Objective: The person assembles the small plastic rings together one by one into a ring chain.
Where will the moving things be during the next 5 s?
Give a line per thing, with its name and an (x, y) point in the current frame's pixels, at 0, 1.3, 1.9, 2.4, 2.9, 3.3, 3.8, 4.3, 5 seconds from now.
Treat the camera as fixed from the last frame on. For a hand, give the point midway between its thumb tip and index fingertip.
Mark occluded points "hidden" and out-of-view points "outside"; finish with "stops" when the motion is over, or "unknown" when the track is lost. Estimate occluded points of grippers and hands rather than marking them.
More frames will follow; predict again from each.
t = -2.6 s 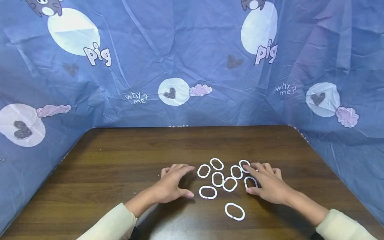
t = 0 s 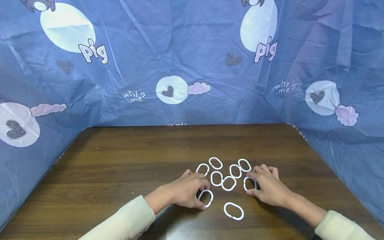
white plastic ring: (205, 198) (200, 173) (200, 172) (204, 173) (206, 175) (206, 176) (211, 175) (208, 176) (204, 179)
white plastic ring: (250, 185) (234, 171) (223, 173) (216, 177) (214, 176) (213, 174) (213, 172) (211, 172) (209, 168)
left hand: (204, 196) (199, 170) (200, 170) (203, 171) (205, 173) (206, 175) (205, 175) (204, 172) (201, 167)
right hand: (241, 180) (227, 167) (215, 169) (211, 173) (210, 173) (209, 171) (210, 169) (209, 170) (209, 167)

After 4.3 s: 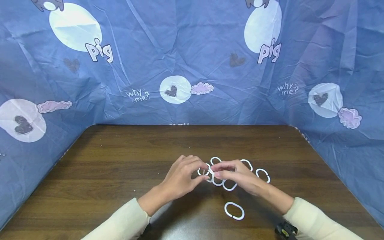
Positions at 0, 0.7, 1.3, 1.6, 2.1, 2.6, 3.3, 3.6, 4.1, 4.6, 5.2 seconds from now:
white plastic ring: (209, 175) (206, 178) (200, 177) (198, 176) (195, 174) (195, 172) (195, 173) (196, 173) (197, 174) (199, 174) (201, 175)
white plastic ring: (213, 171) (211, 167) (204, 166) (202, 165) (200, 164) (200, 163) (199, 163) (199, 164) (201, 164) (203, 164) (205, 165)
white plastic ring: (263, 176) (263, 176) (263, 176) (263, 176) (263, 176) (263, 175) (264, 177) (264, 177) (249, 163) (242, 157) (224, 151)
left hand: (206, 171) (203, 166) (197, 162) (195, 161) (193, 159) (193, 158) (192, 158) (193, 158) (194, 158) (196, 159) (199, 159)
right hand: (211, 169) (211, 166) (227, 158) (236, 157) (251, 165) (254, 172) (254, 174) (254, 174) (243, 161) (236, 154) (219, 148)

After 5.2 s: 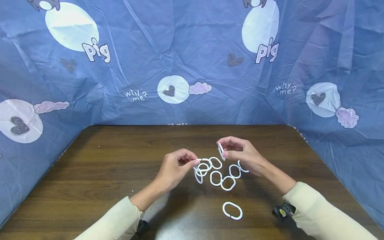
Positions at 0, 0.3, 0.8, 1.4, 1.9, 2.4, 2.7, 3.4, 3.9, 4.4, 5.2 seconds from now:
white plastic ring: (199, 175) (200, 175) (199, 174) (199, 174) (196, 176) (209, 172) (197, 179) (206, 176) (203, 178) (199, 178) (197, 175)
white plastic ring: (221, 151) (210, 149) (201, 154) (201, 156) (203, 153) (202, 154) (201, 157) (201, 158) (198, 156) (196, 155) (195, 156)
right hand: (217, 148) (207, 145) (199, 151) (199, 152) (200, 150) (198, 152) (197, 154) (196, 155) (198, 152) (222, 149) (236, 160)

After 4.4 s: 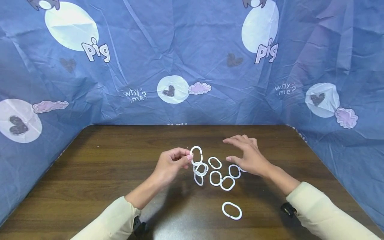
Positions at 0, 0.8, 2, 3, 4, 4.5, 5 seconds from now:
white plastic ring: (244, 167) (244, 167) (246, 167) (232, 158) (214, 160) (213, 161) (210, 161)
right hand: (221, 149) (236, 160) (238, 164) (225, 154) (207, 157) (206, 158) (204, 158)

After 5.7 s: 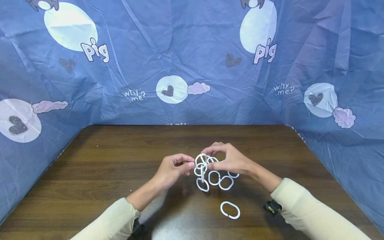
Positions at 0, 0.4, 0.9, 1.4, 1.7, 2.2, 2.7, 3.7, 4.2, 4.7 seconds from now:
white plastic ring: (203, 185) (199, 179) (201, 179) (200, 180) (200, 180) (198, 192) (196, 183) stops
white plastic ring: (202, 173) (200, 171) (200, 170) (199, 172) (199, 172) (196, 180) (198, 174) stops
white plastic ring: (201, 161) (200, 161) (200, 163) (200, 166) stops
white plastic ring: (207, 161) (206, 160) (203, 159) (203, 164) (201, 164) (199, 158) stops
right hand: (202, 158) (202, 159) (201, 159) (198, 161) (197, 161) (209, 152) (218, 165) (226, 207) stops

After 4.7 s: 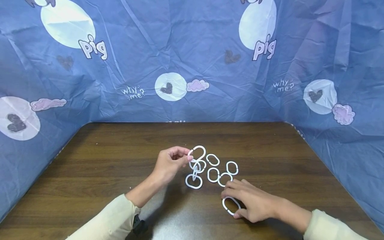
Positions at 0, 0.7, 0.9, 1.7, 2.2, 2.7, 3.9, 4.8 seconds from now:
white plastic ring: (195, 172) (195, 172) (195, 172) (197, 173) (198, 177) (200, 178) (199, 179) (196, 177)
white plastic ring: (196, 164) (196, 165) (196, 165) (197, 166) (198, 169) (200, 170) (200, 171) (196, 169)
white plastic ring: (197, 154) (197, 154) (197, 154) (199, 155) (200, 158) (202, 160) (202, 160) (198, 161)
white plastic ring: (231, 206) (234, 188) (235, 181) (229, 162) (222, 152) (212, 150) (207, 156) (207, 158)
left hand: (189, 154) (189, 155) (190, 155) (191, 156) (194, 158) (195, 160) (195, 160) (190, 157)
right hand: (224, 204) (225, 185) (226, 178) (222, 159) (215, 150) (206, 148) (201, 154) (200, 157)

